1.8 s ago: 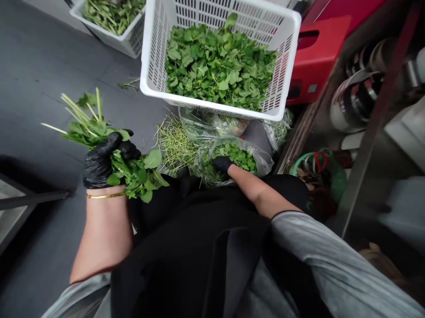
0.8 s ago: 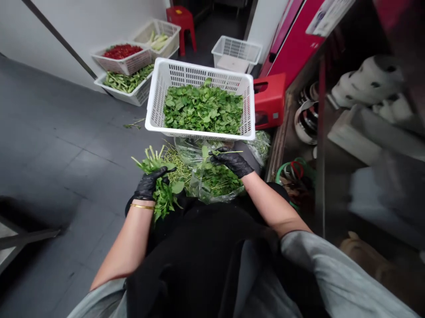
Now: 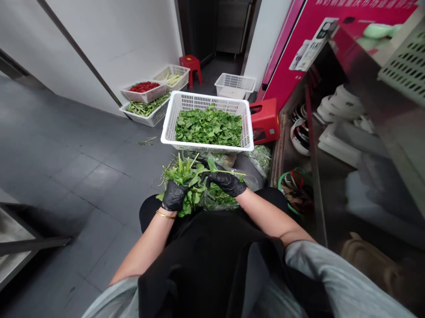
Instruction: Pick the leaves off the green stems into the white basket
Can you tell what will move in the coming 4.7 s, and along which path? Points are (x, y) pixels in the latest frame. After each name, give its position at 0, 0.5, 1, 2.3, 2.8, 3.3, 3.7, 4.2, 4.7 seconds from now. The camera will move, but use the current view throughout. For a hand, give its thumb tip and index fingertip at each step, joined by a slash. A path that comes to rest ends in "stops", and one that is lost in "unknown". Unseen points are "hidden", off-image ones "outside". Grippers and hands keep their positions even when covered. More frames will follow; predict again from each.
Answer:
bunch of leafy green stems: (184, 182) (181, 182) (178, 191) (152, 144) (172, 156) (163, 160) (152, 162) (151, 168) hidden
single leafy green sprig: (216, 170) (217, 180) (209, 177) (224, 145) hidden hidden hidden hidden hidden
left hand: (198, 179)/(190, 168) (197, 180)/(188, 174) (189, 187)/(184, 179) (166, 149)/(167, 144) (183, 160)/(184, 154) (169, 167)/(174, 164) (167, 157)/(163, 158) (164, 164)/(159, 159) unknown
right hand: (205, 176)/(200, 173) (203, 176)/(200, 177) (229, 162)/(228, 163) (214, 143)/(219, 146) unknown

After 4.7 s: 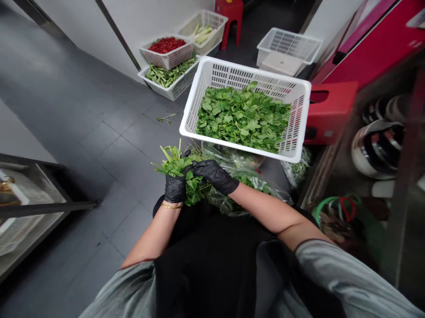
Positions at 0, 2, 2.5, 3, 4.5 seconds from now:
bunch of leafy green stems: hidden (200, 218) (197, 206) (194, 196) hidden
right hand: (188, 173)/(190, 174) (206, 219)/(205, 210) (238, 179)/(239, 175) (211, 189)/(208, 189) (256, 116)/(255, 114)

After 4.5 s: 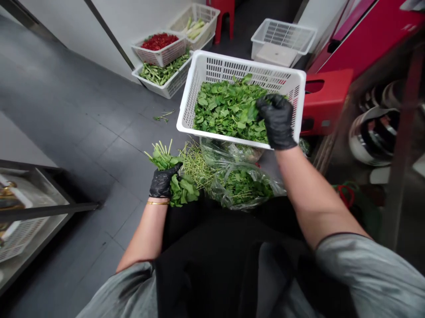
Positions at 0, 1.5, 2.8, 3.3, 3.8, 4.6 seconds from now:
bunch of leafy green stems: hidden (197, 204) (194, 182) (196, 190) (198, 189) (190, 184)
right hand: (251, 106)/(250, 105) (212, 177)/(215, 177) (206, 179)/(208, 179) (211, 181)/(215, 180) (203, 193)/(210, 193) (184, 175)/(184, 168)

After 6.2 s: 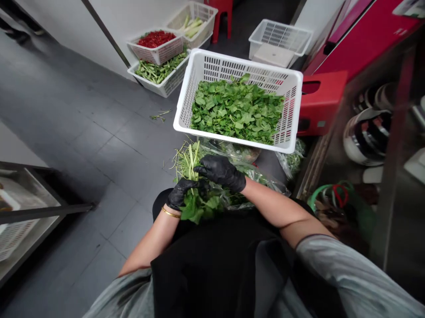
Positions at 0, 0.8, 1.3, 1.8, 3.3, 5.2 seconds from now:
bunch of leafy green stems: (195, 188) (192, 196) (194, 193) (192, 189) (177, 196) (174, 184)
left hand: (201, 184)/(201, 184) (190, 183)/(200, 174) (193, 186)/(198, 188) (203, 189)/(201, 176) (186, 189)/(186, 183) (179, 175)/(178, 168)
right hand: (192, 177)/(197, 174) (235, 107)/(229, 113) unknown

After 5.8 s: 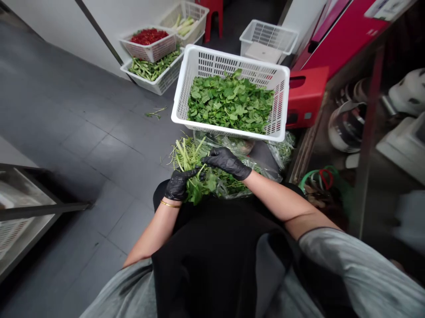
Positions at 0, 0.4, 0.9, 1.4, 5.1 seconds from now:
bunch of leafy green stems: (193, 172) (188, 179) (194, 183) (194, 176) (186, 180)
left hand: (200, 171)/(198, 166) (198, 175)/(199, 172) (204, 183)/(200, 184) (201, 170)/(198, 172) (195, 178)/(191, 175)
right hand: (199, 160)/(209, 164) (215, 143)/(217, 150) (204, 178)/(206, 174) (197, 177)/(200, 177) (222, 138)/(222, 143)

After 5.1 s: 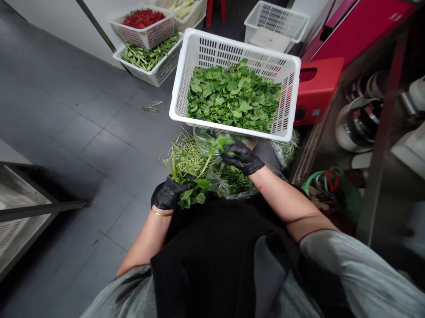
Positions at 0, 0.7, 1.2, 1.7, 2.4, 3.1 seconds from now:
bunch of leafy green stems: (187, 185) (192, 183) (195, 179) (182, 184) (190, 178) (168, 165)
left hand: (196, 184)/(192, 179) (200, 185)/(197, 178) (204, 181)/(197, 171) (188, 172)/(190, 171) (201, 179)/(195, 175) (181, 162)/(180, 157)
right hand: (227, 140)/(226, 144) (206, 143)/(209, 135) (209, 157)/(206, 160) (194, 187)/(201, 187) (200, 178)/(202, 178) unknown

